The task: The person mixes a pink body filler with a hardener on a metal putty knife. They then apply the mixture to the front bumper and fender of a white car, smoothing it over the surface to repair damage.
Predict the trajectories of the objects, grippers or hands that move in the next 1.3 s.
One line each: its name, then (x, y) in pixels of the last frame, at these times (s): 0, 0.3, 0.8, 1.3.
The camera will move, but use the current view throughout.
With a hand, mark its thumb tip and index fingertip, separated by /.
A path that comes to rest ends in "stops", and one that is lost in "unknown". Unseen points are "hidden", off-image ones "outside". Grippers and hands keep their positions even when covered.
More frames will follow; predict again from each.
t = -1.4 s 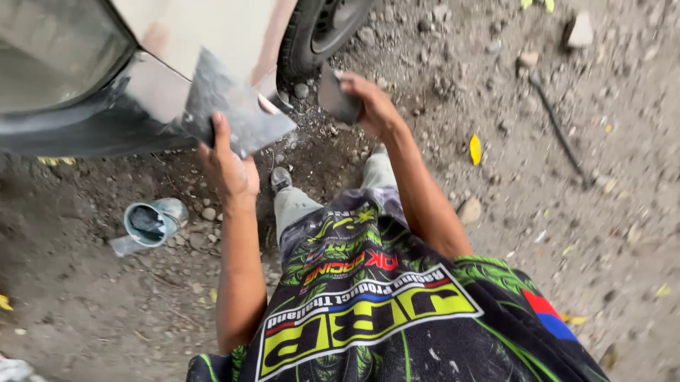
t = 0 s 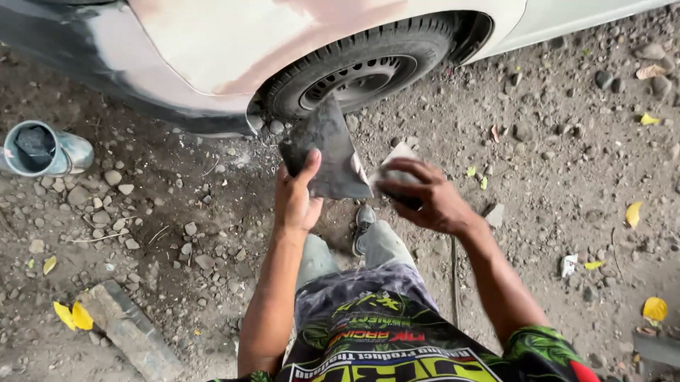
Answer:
large metal mixing plate: (325, 154) (325, 110) (238, 143) (216, 163)
small metal putty spreader: (399, 175) (389, 128) (381, 30) (366, 32)
left hand: (318, 152)/(318, 154) (320, 115)/(317, 139) (232, 145)/(237, 151) (211, 163)/(213, 170)
right hand: (394, 208)/(382, 182) (382, 167)/(365, 143) (372, 33)/(385, 14) (355, 21)/(366, 18)

